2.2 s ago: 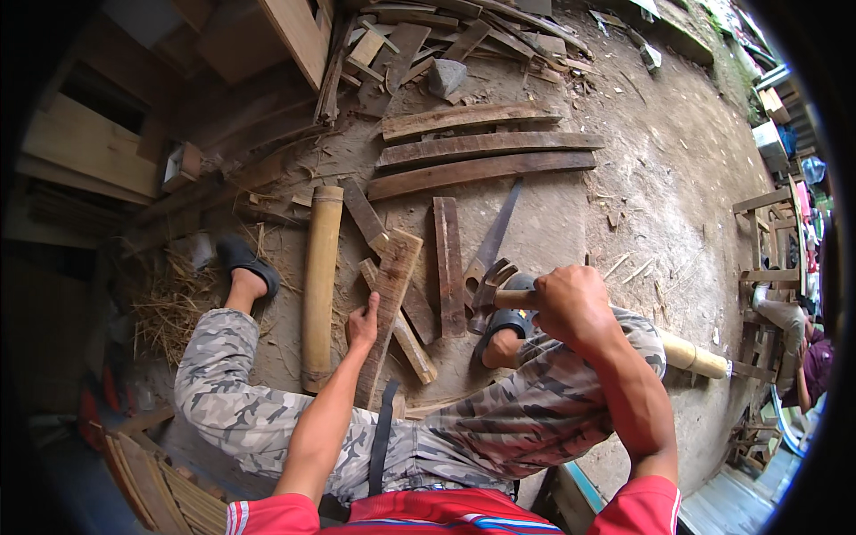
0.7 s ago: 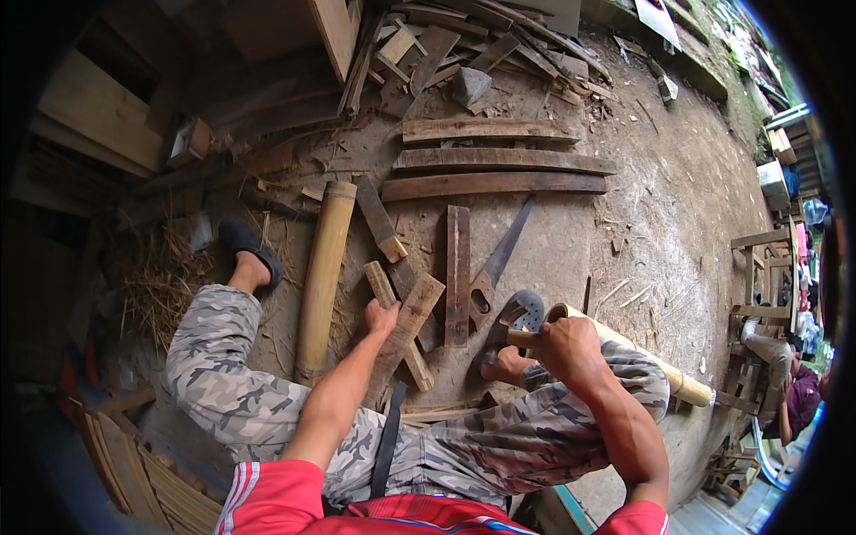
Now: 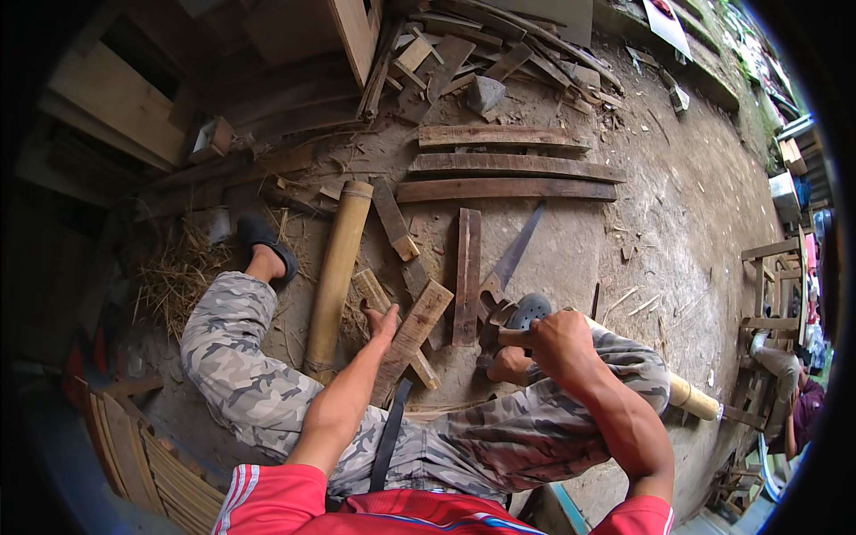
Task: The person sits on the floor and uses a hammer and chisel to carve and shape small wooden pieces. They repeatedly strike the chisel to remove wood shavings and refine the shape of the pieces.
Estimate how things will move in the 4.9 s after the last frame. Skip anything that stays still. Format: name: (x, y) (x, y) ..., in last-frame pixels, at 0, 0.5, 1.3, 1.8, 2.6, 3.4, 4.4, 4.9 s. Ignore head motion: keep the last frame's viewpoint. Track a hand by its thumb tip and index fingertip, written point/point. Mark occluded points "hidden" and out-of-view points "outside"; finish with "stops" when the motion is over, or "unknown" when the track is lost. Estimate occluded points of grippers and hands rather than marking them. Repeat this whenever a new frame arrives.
long brown wooden plank: (408, 340) (408, 340) (408, 340) (408, 340) (411, 318) (411, 324) (401, 318) (408, 315)
short pale wooden plank: (396, 329) (388, 322) (331, 249) (407, 320) (411, 314) stops
left hand: (400, 305)/(366, 309) (384, 290)/(342, 301) (329, 218)/(275, 231) (399, 285)/(355, 298) (414, 361)/(397, 332) (401, 340)/(399, 336) (373, 322)/(362, 327) (462, 315)/(446, 312)
right hand: (538, 344)/(542, 343) (530, 355)/(514, 339) (528, 341)/(526, 340) (534, 342)/(533, 340) (538, 345)/(538, 345) (535, 344)/(536, 340) (532, 354)/(526, 344) (543, 348)/(525, 334)

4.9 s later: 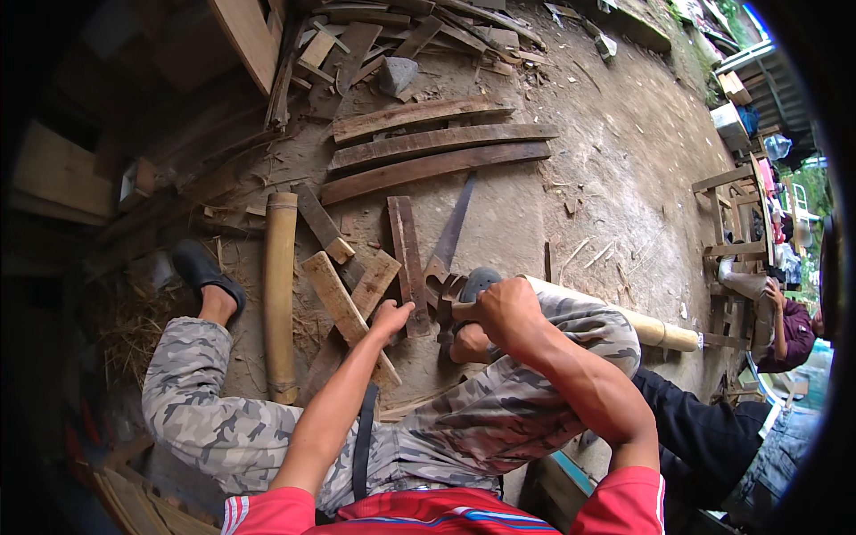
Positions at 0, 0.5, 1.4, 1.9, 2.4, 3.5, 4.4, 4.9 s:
claw hammer with wooden handle: (468, 310) (449, 274) (457, 261) (452, 250) (439, 256) (434, 267) (442, 285) (455, 279)
long brown wooden plank: (350, 321) (350, 321) (350, 321) (353, 333) (355, 331) (342, 335) (331, 343) (334, 325)
left hand: (410, 305)/(395, 305) (430, 318)/(394, 301) (392, 305)/(370, 300) (371, 355)/(343, 341) (352, 365)/(344, 351) (351, 359)/(336, 339) (348, 355)/(339, 345) (350, 342)/(332, 328)
right hand: (494, 327)/(473, 316) (474, 292)/(479, 285) (483, 269)/(484, 264) (475, 249)/(475, 251) (461, 253)/(437, 259) (458, 262)/(431, 271) (469, 285)/(447, 287) (480, 285)/(479, 277)

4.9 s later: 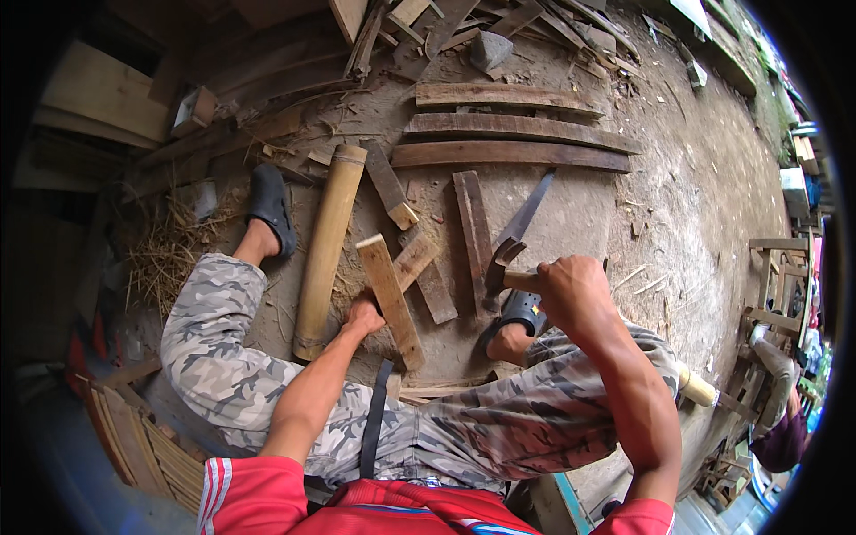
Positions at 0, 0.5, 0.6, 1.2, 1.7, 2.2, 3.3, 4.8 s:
claw hammer with wooden handle: (523, 281) (514, 287) (514, 288) (500, 285) (519, 291) (514, 291) (491, 283) (455, 248)
long brown wooden plank: (379, 292) (381, 297) (381, 296) (371, 309) stops
short pale wooden plank: (392, 302) (392, 302) (392, 302) (390, 309) (421, 284) (419, 283) (412, 274) (407, 272)
left hand: (390, 311)/(374, 292) (384, 319)/(373, 292) (384, 326)/(372, 299) (420, 326)/(397, 328) (432, 291)/(429, 298) (419, 278)/(413, 291) (406, 259)/(388, 261) (408, 269)/(394, 270)
right hand: (547, 294)/(547, 285) (545, 293)/(506, 288) (542, 293)/(503, 288) (523, 282)/(490, 285) (544, 300)/(510, 291) (543, 301)/(502, 292) (509, 298)/(514, 279) (464, 245)/(476, 231)

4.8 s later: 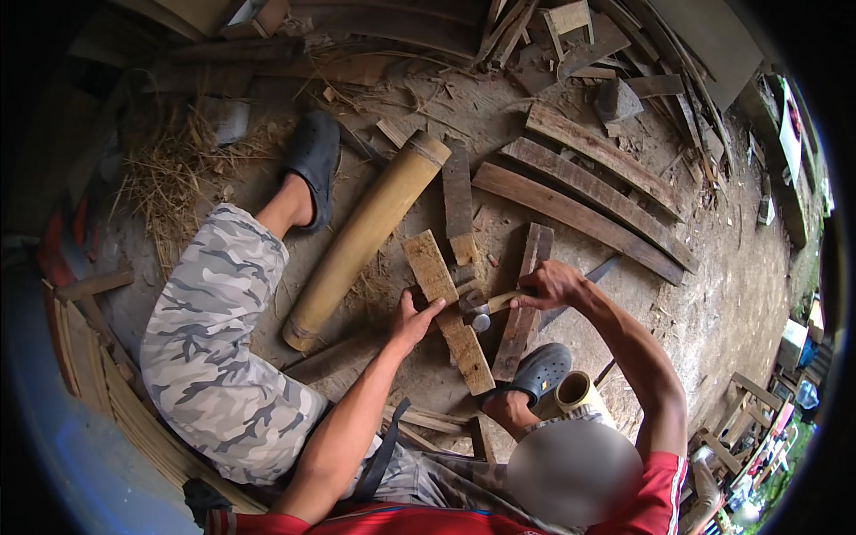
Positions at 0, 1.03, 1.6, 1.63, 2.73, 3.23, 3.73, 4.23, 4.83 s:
claw hammer with wooden handle: (503, 301) (503, 296) (502, 302) (501, 299) (496, 295) (505, 311) (500, 346) (483, 357) (493, 363)
long brown wooden plank: (385, 334) (385, 334) (385, 334) (385, 334) (385, 334) (385, 334) (385, 334) (385, 334) (414, 333)
short pale wooden plank: (448, 312) (453, 310) (450, 320) (450, 319) (450, 317) (448, 319) (413, 306) (412, 264) (435, 261)
left hand: (445, 301)/(426, 288) (489, 311)/(480, 295) (480, 314)/(478, 304) (480, 314)/(477, 304) (428, 255)/(417, 250) (450, 297)/(413, 278) (407, 249)/(390, 243) (434, 237)/(394, 184) (461, 314)/(461, 295)
right hand: (516, 306)/(529, 291) (491, 310)/(532, 295) (575, 264)/(562, 269) (571, 260)/(559, 265) (566, 254)/(560, 260) (552, 277)/(558, 294) (546, 277)/(543, 307) (532, 301)/(525, 327) (549, 318)/(541, 333)

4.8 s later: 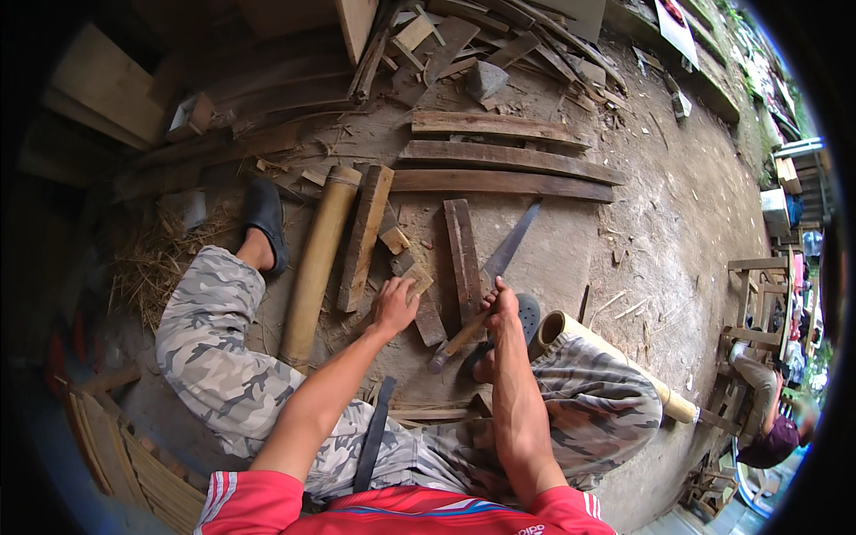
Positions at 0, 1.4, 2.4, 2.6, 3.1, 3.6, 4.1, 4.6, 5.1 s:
claw hammer with wooden handle: (467, 333) (540, 283) (572, 310) (558, 310) (557, 308) (545, 308) (496, 296) (464, 277) (463, 274)
long brown wooden plank: (377, 318) (361, 336) stops
short dark reddish-brown plank: (464, 265) (463, 267) (405, 265) (395, 293) (407, 298) stops
left hand: (417, 296)/(411, 281) (472, 312)/(446, 296) (455, 320)/(417, 312) (439, 328)/(393, 328) (450, 323)/(403, 320) (407, 289)/(383, 293) (407, 284)/(393, 291) (399, 290)/(394, 294) (400, 291)/(392, 296)
right hand: (499, 274)/(497, 289) (595, 207)/(591, 242) (634, 238)/(622, 294) (625, 230)/(614, 287) (613, 231)/(605, 281) (601, 225)/(595, 277) (554, 213)/(543, 254) (512, 227)/(494, 240) (518, 222)/(496, 234)

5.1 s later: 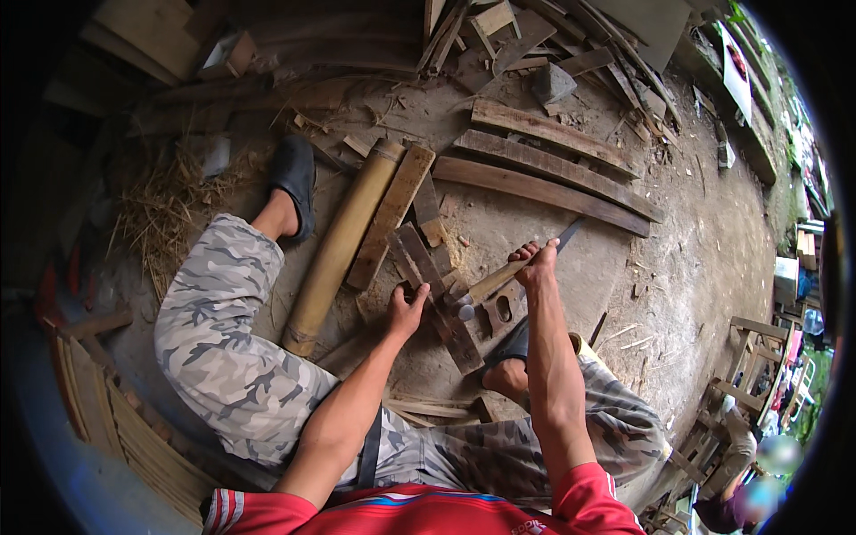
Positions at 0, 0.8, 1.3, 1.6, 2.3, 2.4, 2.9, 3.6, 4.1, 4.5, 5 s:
claw hammer with wooden handle: (494, 281) (494, 275) (494, 281) (495, 284) (485, 273) (487, 272) (471, 276) (474, 294) (469, 295) (456, 299) (466, 318)
short dark reddish-brown plank: (437, 298) (438, 299) (440, 301) (440, 301) (434, 299) (432, 299) (427, 300) (425, 310) (425, 309) (421, 306) (428, 322)
left hand: (427, 287)/(415, 289) (443, 300)/(413, 289) (445, 304)/(415, 290) (445, 304)/(419, 289) (464, 292)/(455, 269) (466, 294)/(457, 279) (455, 291)/(451, 281) (453, 308)/(451, 293) (412, 261)/(368, 257) (436, 270)/(409, 275) (443, 284)/(416, 290)
right hand: (560, 240)/(536, 249) (547, 231)/(536, 247) (543, 242)/(540, 252) (544, 253)/(541, 256) (536, 239)/(516, 251) (533, 238)/(511, 250) (551, 209)/(510, 184) (579, 238)/(547, 213) (477, 297)/(512, 288) (452, 299)/(493, 304) (476, 320)/(497, 314)

